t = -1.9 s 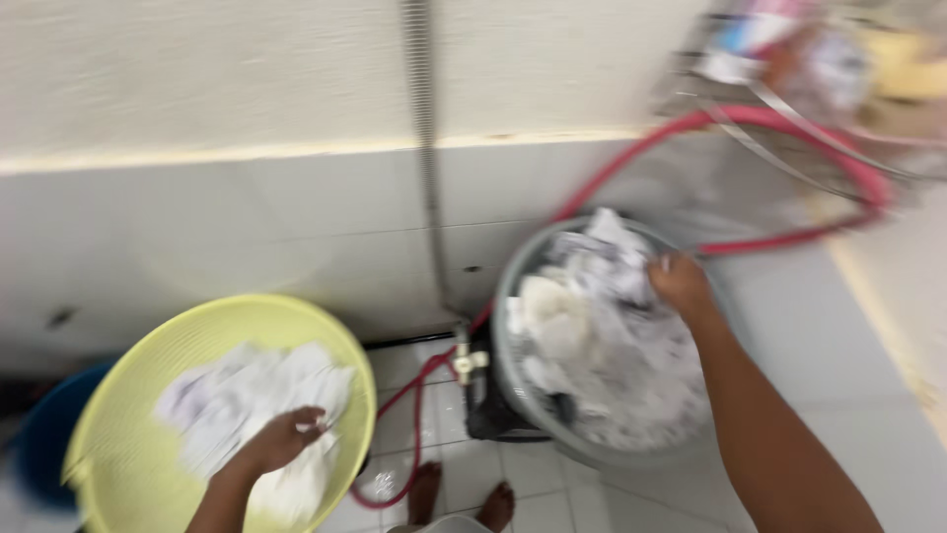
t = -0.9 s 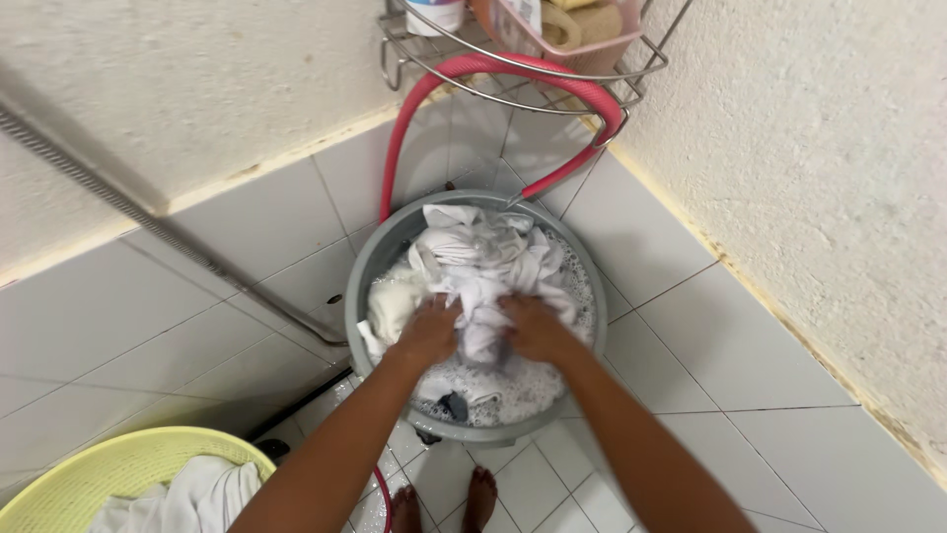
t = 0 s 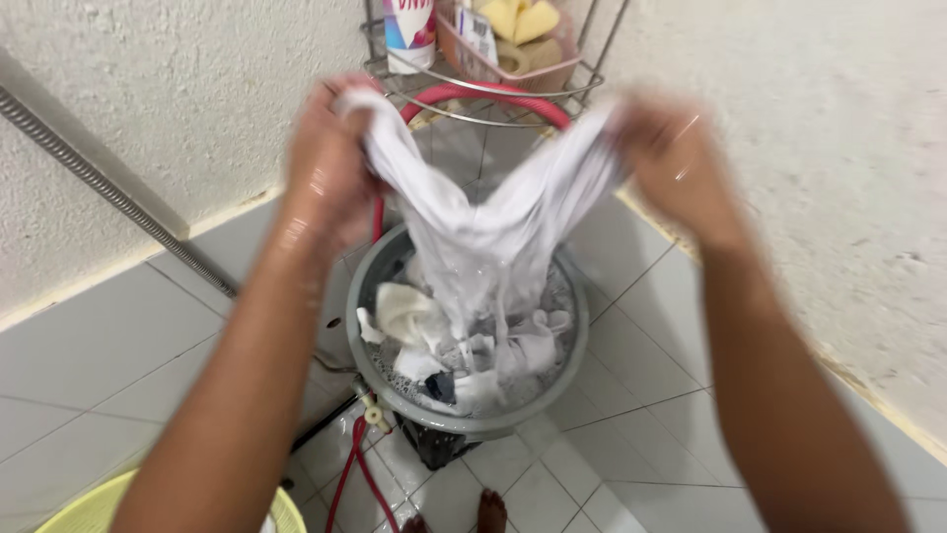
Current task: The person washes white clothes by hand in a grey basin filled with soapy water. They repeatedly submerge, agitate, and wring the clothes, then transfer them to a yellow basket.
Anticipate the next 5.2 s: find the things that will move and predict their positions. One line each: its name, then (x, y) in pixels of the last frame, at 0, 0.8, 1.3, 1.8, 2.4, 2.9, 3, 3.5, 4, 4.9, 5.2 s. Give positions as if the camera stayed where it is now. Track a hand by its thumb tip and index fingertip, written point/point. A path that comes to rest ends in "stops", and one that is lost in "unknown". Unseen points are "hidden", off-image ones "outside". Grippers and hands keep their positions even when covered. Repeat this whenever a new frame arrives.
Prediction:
white garment: (481, 237) (472, 330) (506, 327) (534, 184) (479, 342) (434, 163) (434, 239) (494, 258) (500, 292) (518, 327) (492, 322)
left hand: (370, 113)/(366, 86) (466, 373)/(467, 353) (449, 359)/(454, 353) (428, 296)/(427, 278) (456, 342)/(458, 322) (338, 121)/(344, 62) (307, 184)/(318, 166) (446, 246)/(458, 232) (457, 333)/(467, 320) (533, 356)/(546, 350) (540, 371)/(540, 369)
right hand: (618, 139)/(602, 131) (496, 364)/(491, 357) (499, 288)/(503, 281) (602, 91)/(626, 47) (494, 350)/(488, 333) (509, 277)/(508, 253) (528, 256)/(521, 227) (556, 267)/(534, 245) (531, 263)/(504, 251) (462, 281)/(472, 296) (472, 310)/(488, 306)

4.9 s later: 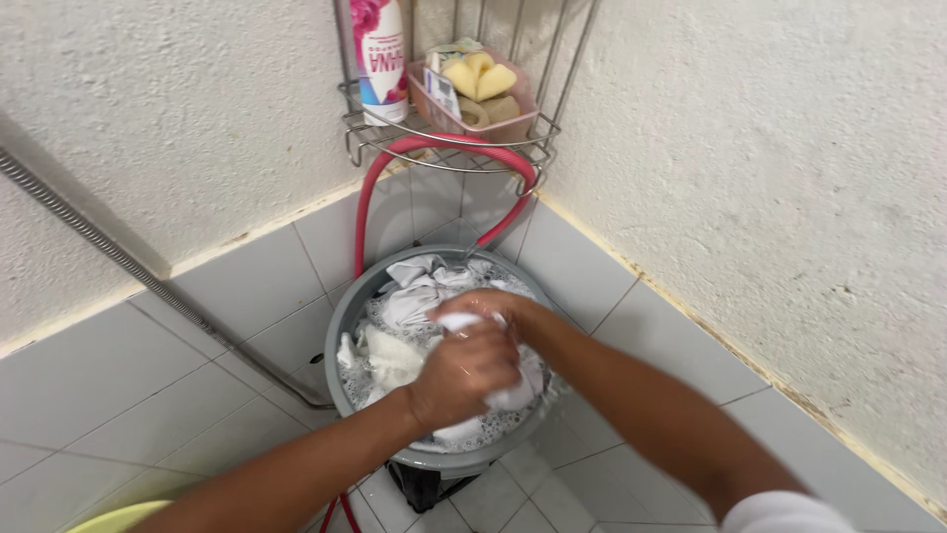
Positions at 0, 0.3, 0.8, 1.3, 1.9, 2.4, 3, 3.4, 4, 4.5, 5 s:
white garment: (488, 355) (465, 351) (405, 392) outside hidden hidden hidden hidden hidden hidden hidden
bunch of white socks with black marks: hidden hidden hidden hidden (498, 358) (478, 336) (469, 355) (529, 213) (483, 346) (486, 327) (471, 314)
left hand: (498, 383)/(509, 377) (511, 399)/(511, 396) (391, 415)/(416, 402) outside outside/(182, 527) (393, 383)/(402, 367) (421, 379)/(427, 377) (425, 280)/(418, 257) (454, 424)/(466, 400) (442, 325)/(431, 312) (475, 284)/(458, 271)
right hand: (437, 312)/(447, 326) (446, 340)/(462, 335) (439, 335)/(441, 336) (472, 411)/(450, 366) (510, 340)/(500, 322) (507, 310)/(485, 296) (491, 336)/(474, 330) unknown

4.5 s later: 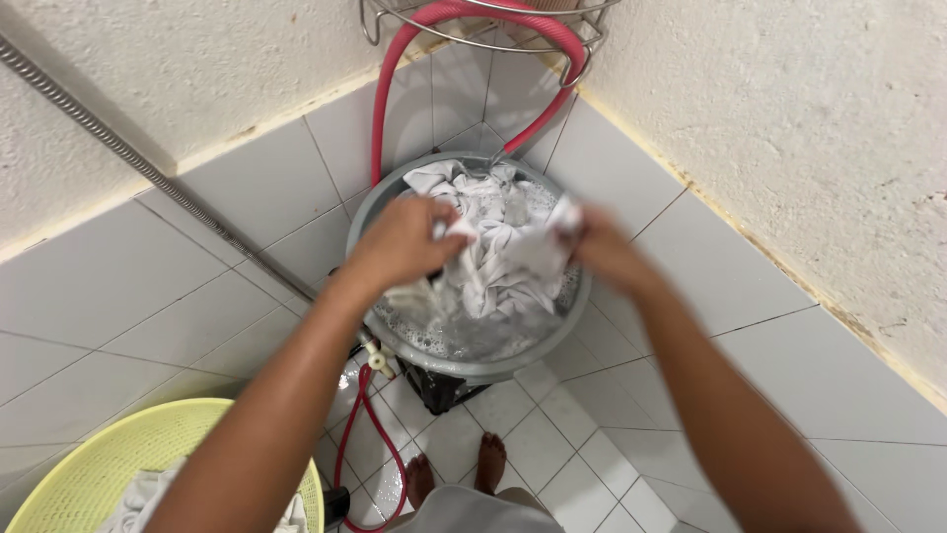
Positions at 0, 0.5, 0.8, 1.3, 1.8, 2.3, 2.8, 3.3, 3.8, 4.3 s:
bunch of white socks with black marks: (518, 252) (508, 234) (512, 278) (485, 275) (608, 188) (509, 276) (551, 268) (550, 231) (518, 266) (455, 321)
left hand: (472, 246)/(460, 232) (518, 198)/(497, 183) (444, 275)/(437, 259) (483, 244)/(482, 196) (467, 334)/(465, 311) (516, 237)/(523, 217) (461, 214)/(445, 203) (481, 225)/(479, 223) (504, 220)/(497, 229) (434, 341)/(434, 319)
right hand: (557, 239)/(549, 229) (545, 225)/(535, 206) (579, 230)/(577, 229) (506, 250)/(500, 232) (623, 168)/(619, 156) (538, 256)/(534, 236) (578, 217)/(583, 216) (593, 181)/(593, 160) (518, 228)/(513, 196) (474, 322)/(459, 298)

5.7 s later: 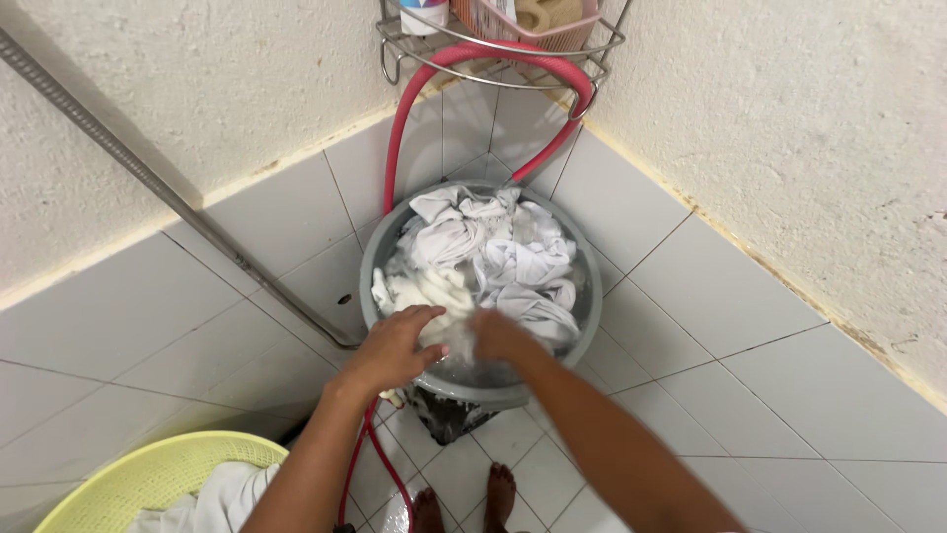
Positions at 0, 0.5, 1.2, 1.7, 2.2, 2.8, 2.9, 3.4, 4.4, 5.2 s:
bunch of white socks with black marks: (462, 343) (476, 260) (514, 259) (498, 276) (492, 264) (505, 308) (445, 300) outside hidden hidden
bluish-white garment: (525, 264) hidden hidden hidden hidden hidden hidden (541, 256) (487, 261) (502, 301)
left hand: (447, 353)/(440, 305) (474, 269)/(452, 240) (526, 268)/(526, 202) (446, 297)/(474, 289) (507, 257)/(493, 254) (521, 322)/(537, 324) (441, 314)/(443, 287) (214, 519)/(156, 510) (419, 263)/(405, 242) (470, 283)/(474, 250)
right hand: (474, 343)/(467, 320) (568, 269)/(557, 254) (551, 255)/(491, 234) (507, 248)/(506, 235) (505, 233)/(488, 238) (454, 294)/(449, 271) (432, 274)/(421, 267) (533, 327)/(542, 303) (563, 221)/(577, 208) (546, 263)/(538, 250)

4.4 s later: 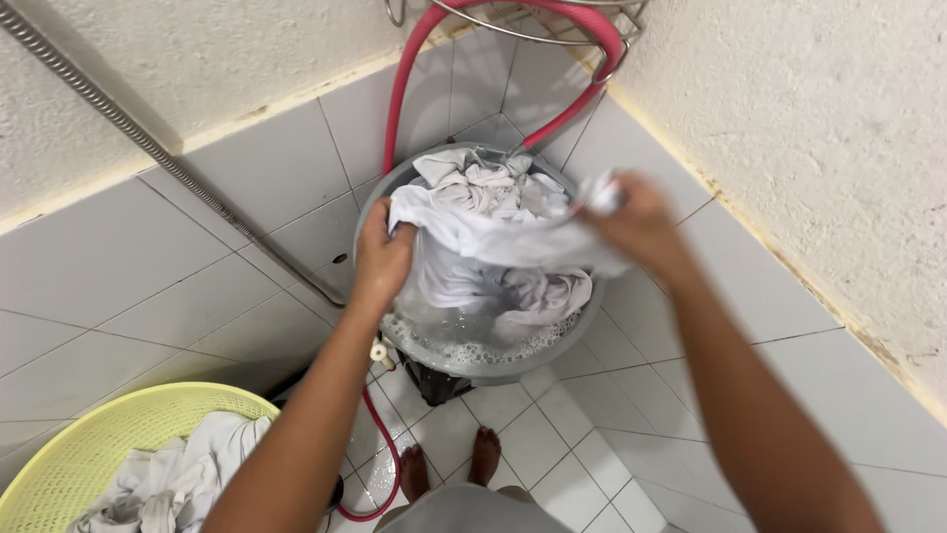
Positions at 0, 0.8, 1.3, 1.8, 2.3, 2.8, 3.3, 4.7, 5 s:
bluish-white garment: (488, 241) (502, 284) (586, 115) (484, 287) (554, 192) (524, 251) (518, 245) (497, 266) (294, 295)
left hand: (416, 236)/(403, 212) (468, 263)/(475, 228) (460, 44)/outside (458, 316)/(465, 302) (556, 127)/(566, 137) (456, 321)/(437, 269) (463, 213)/(482, 198) (532, 321)/(544, 322) (314, 315)/(322, 280)
right hand: (573, 208)/(591, 195) (549, 248)/(543, 233) (646, 84)/(645, 84) (502, 290)/(501, 278) (495, 295)/(511, 236) (539, 232)/(528, 188) (583, 254)/(529, 216) (461, 253)/(465, 228) (452, 228)/(441, 235)

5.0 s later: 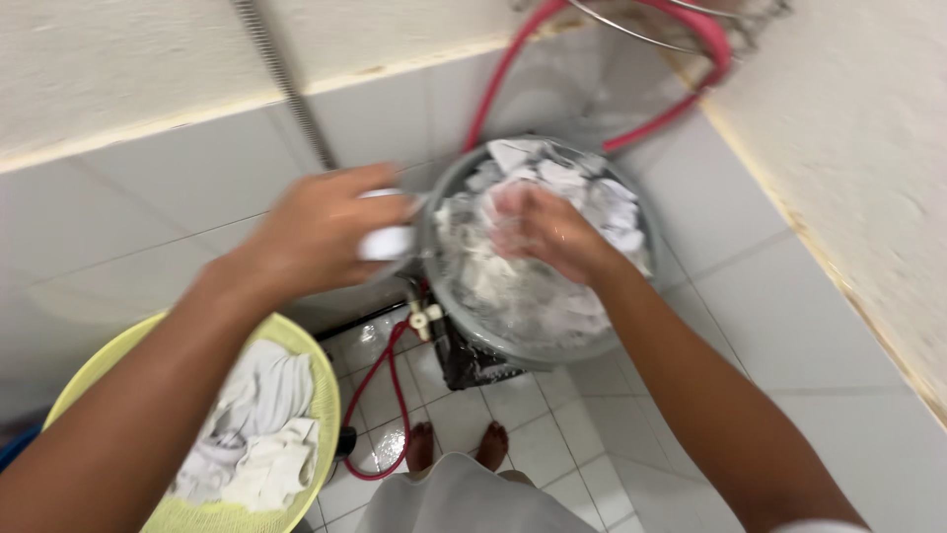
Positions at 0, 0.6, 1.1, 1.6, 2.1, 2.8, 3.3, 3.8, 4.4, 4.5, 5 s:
bluish-white garment: (385, 234) (220, 400) stops
cream cloth: (496, 274) (506, 275) (630, 173) (623, 248) (623, 248) (623, 248) (623, 248) (623, 248) (623, 248) hidden hidden
bunch of white socks with dark trim: hidden hidden hidden (489, 303) (562, 206) (524, 276) (586, 232) (522, 285) (597, 191) (579, 212) (566, 233)
left hand: (383, 264)/(398, 232) (346, 377)/(347, 351) (477, 282)/(469, 247) (505, 271)/(491, 251) (574, 141)/(564, 130) (519, 278)/(520, 256) (637, 163)/(634, 91) (508, 272)/(510, 254) (539, 198)/(548, 181) (538, 185)/(559, 174) (553, 218)/(553, 194)
right hand: (518, 209)/(504, 215) (525, 268)/(524, 263) (717, 51)/(727, 27) (496, 329)/(509, 304) (623, 241)/(616, 230) (540, 280)/(541, 265) (609, 212)/(619, 157) (519, 291)/(522, 278) (669, 207)/(647, 182) (650, 241)/(617, 212) (624, 230)/(584, 211)

